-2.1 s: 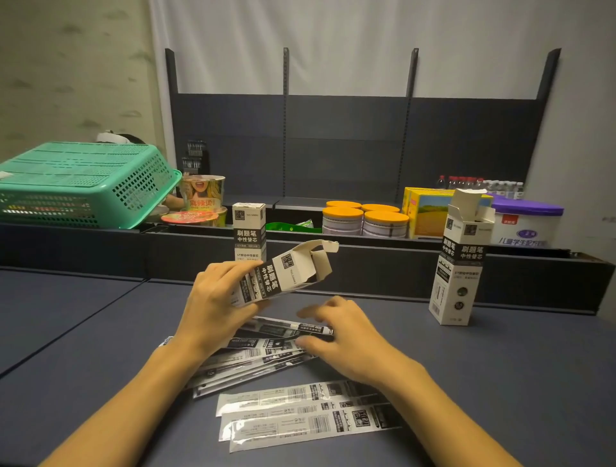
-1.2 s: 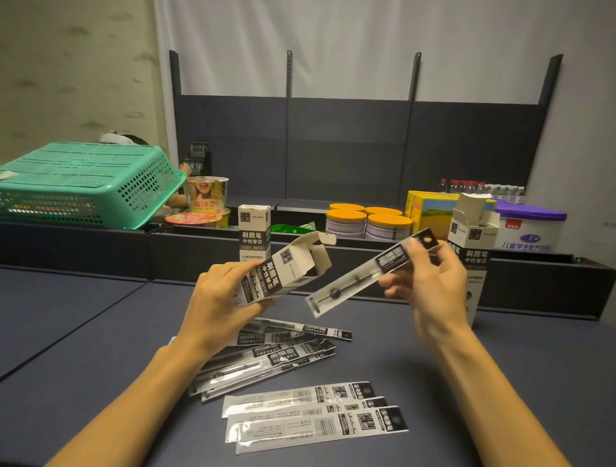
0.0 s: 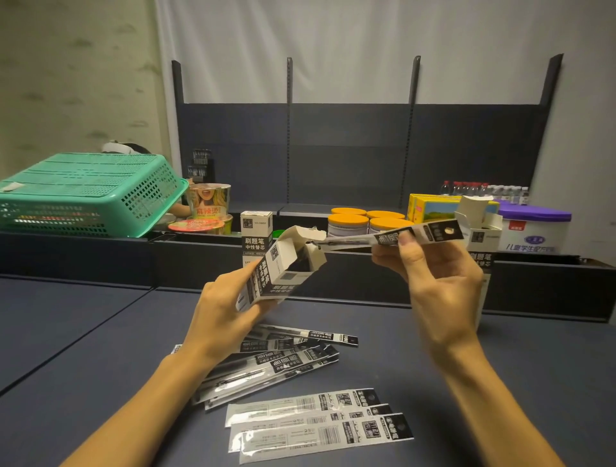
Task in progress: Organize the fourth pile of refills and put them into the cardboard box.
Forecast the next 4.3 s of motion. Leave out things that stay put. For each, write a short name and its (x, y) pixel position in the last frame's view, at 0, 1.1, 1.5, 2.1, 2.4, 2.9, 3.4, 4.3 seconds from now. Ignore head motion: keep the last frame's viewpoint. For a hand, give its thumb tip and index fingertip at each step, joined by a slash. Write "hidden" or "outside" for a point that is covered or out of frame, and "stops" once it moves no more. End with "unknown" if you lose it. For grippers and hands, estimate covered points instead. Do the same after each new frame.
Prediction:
open black-and-white cardboard refill box: (280, 270) (290, 281) (293, 288) (294, 290) (293, 293) (295, 293) (288, 278) (288, 278)
pen refill in clear sleeve: (387, 238) (346, 256) (320, 279) hidden hidden hidden hidden hidden
pen refill in clear sleeve: (301, 405) (301, 405) (301, 405) (301, 405) (301, 405) (301, 405) (301, 405) (326, 331)
left hand: (278, 301)/(266, 254) (275, 311)/(272, 262) (282, 317)/(277, 261) (281, 318)/(279, 266) (281, 321)/(282, 268) (281, 321)/(282, 269) (276, 307)/(269, 262) (276, 309)/(269, 264)
right hand: (404, 237)/(397, 226) (365, 255)/(365, 245) (341, 285)/(334, 274) (341, 284)/(332, 270) (334, 287)/(323, 268) (333, 293)/(320, 278) (335, 320)/(337, 321) (341, 312)/(346, 310)

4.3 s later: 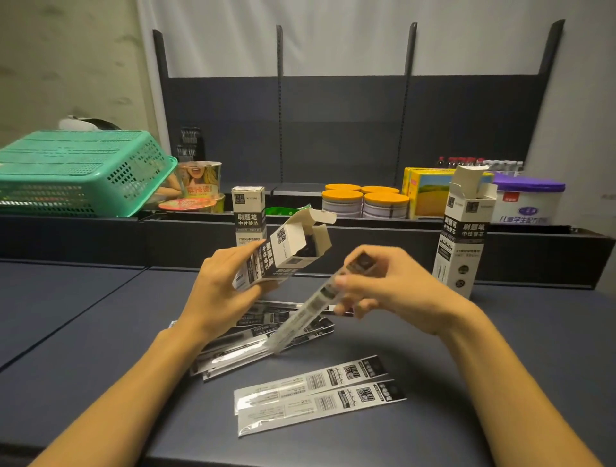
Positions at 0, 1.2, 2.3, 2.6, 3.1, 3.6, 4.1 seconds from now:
open black-and-white cardboard refill box: (282, 252) (286, 255) (287, 265) (289, 269) (291, 271) (285, 254) (284, 254)
pen refill in clear sleeve: (320, 301) (342, 230) (319, 253) hidden hidden hidden hidden
left hand: (270, 283)/(262, 239) (275, 286)/(267, 238) (277, 294)/(274, 244) (279, 296)/(278, 245) (282, 297)/(281, 249) (279, 286)/(265, 237) (275, 287)/(264, 242)
right hand: (335, 283)/(340, 281) (352, 232)/(353, 220) (329, 257)/(326, 241) (328, 267)/(321, 256) (323, 266)/(308, 244) (338, 250)/(331, 241) (335, 373)/(338, 352)

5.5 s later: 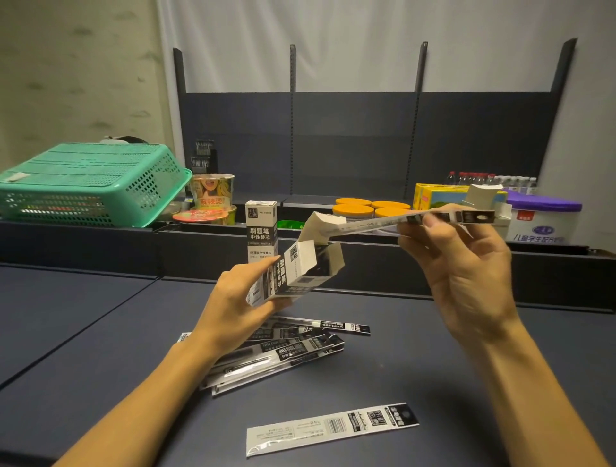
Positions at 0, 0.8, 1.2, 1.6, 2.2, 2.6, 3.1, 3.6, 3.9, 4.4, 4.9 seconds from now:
open black-and-white cardboard refill box: (295, 270) (299, 273) (301, 276) (302, 278) (303, 283) (305, 284) (302, 281) (301, 282) (305, 287) (302, 285) (306, 289)
pen refill in clear sleeve: (409, 220) (347, 250) (329, 260) (331, 265) hidden hidden hidden hidden hidden hidden hidden
left hand: (287, 300)/(277, 250) (289, 304)/(281, 254) (290, 307)/(284, 256) (292, 308)/(287, 258) (288, 310)/(290, 261) (291, 313)/(293, 263) (286, 308)/(288, 260) (286, 311)/(288, 261) (293, 315)/(295, 263) (289, 314)/(290, 264) (295, 315)/(297, 265)
right hand: (434, 220)/(430, 209) (366, 254)/(363, 241) (351, 267)/(351, 255) (353, 264)/(348, 251) (348, 270)/(346, 263) (338, 280)/(332, 265) (339, 283)/(339, 276) (340, 280)/(336, 272) (342, 282)/(331, 270) (343, 281)/(334, 272) (338, 290)/(318, 273)

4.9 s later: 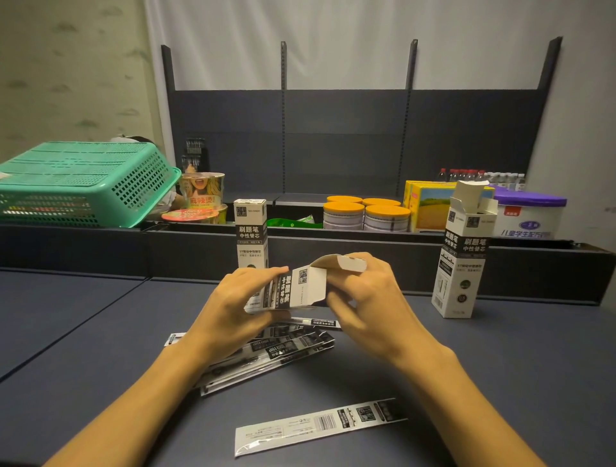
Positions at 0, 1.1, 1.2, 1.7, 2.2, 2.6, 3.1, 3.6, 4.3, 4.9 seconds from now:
open black-and-white cardboard refill box: (295, 287) (286, 270) (287, 269) (289, 267) (288, 266) (285, 265) (286, 265) (288, 267) (290, 272) (293, 277)
pen refill in clear sleeve: (321, 425) (321, 425) (321, 425) (318, 404) (316, 334) (348, 255) (395, 215) (367, 225) (319, 258) hidden
left hand: (284, 314)/(286, 263) (278, 302)/(269, 252) (278, 302)/(270, 252) (279, 302)/(270, 254) (277, 301)/(268, 251) (277, 302)/(267, 249) (278, 301)/(267, 249) (278, 302)/(270, 251) (280, 305)/(272, 255) (281, 307)/(276, 257)
right hand: (327, 287)/(307, 270) (342, 277)/(336, 272) (333, 323)/(332, 318) (342, 406)/(346, 389) (335, 318)/(334, 307) (378, 241)/(372, 238) (417, 210)/(416, 199) (390, 223)/(387, 211) (346, 263)/(341, 250) (335, 270)/(327, 257)

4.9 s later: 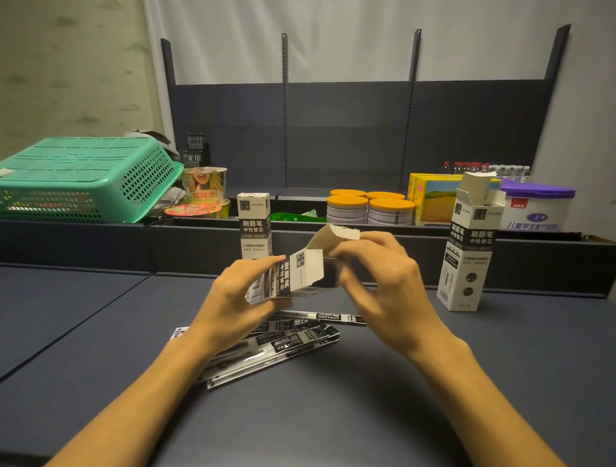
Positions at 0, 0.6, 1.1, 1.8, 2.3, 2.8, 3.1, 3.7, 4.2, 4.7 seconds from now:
open black-and-white cardboard refill box: (297, 271) (299, 275) (291, 255) (285, 249) (287, 251) (285, 249) (284, 249) (288, 256) stops
pen refill in clear sleeve: hidden hidden (268, 348) (267, 349) (267, 342) (306, 299) (361, 247) (383, 213) (374, 219) (375, 221)
left hand: (286, 301)/(280, 251) (284, 303)/(284, 254) (286, 292)/(274, 240) (278, 284)/(264, 239) (280, 284)/(267, 239) (281, 284)/(266, 237) (278, 283)/(265, 238) (279, 290)/(266, 243) stops
right hand: (340, 263)/(332, 250) (337, 274)/(326, 261) (351, 258)/(336, 235) (308, 333)/(305, 325) (315, 325)/(313, 326) (333, 261)/(327, 259) (389, 228)/(379, 219) (408, 210)/(407, 199) (391, 217)/(393, 204) (385, 222)/(387, 211)

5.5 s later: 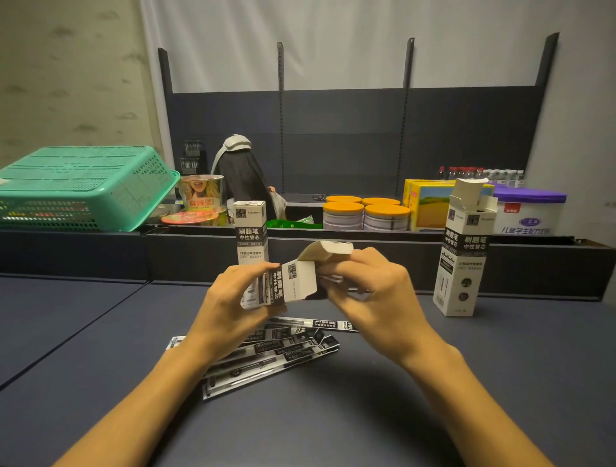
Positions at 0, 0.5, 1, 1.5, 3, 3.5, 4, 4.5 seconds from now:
open black-and-white cardboard refill box: (289, 281) (290, 285) (297, 294) (289, 276) (283, 266) stops
pen refill in clear sleeve: (261, 355) (261, 355) (261, 355) (261, 355) (301, 307) (348, 262) (373, 227) (370, 233)
left hand: (285, 309)/(275, 259) (281, 311)/(276, 263) (286, 316)/(285, 269) (282, 307)/(274, 258) (275, 301)/(261, 253) stops
right hand: (327, 283)/(319, 268) (324, 288)/(316, 279) (316, 299)/(301, 290) (327, 286)/(309, 264) (332, 282)/(338, 269) (384, 231)/(378, 234) (400, 223)/(390, 215) (393, 226)/(381, 213)

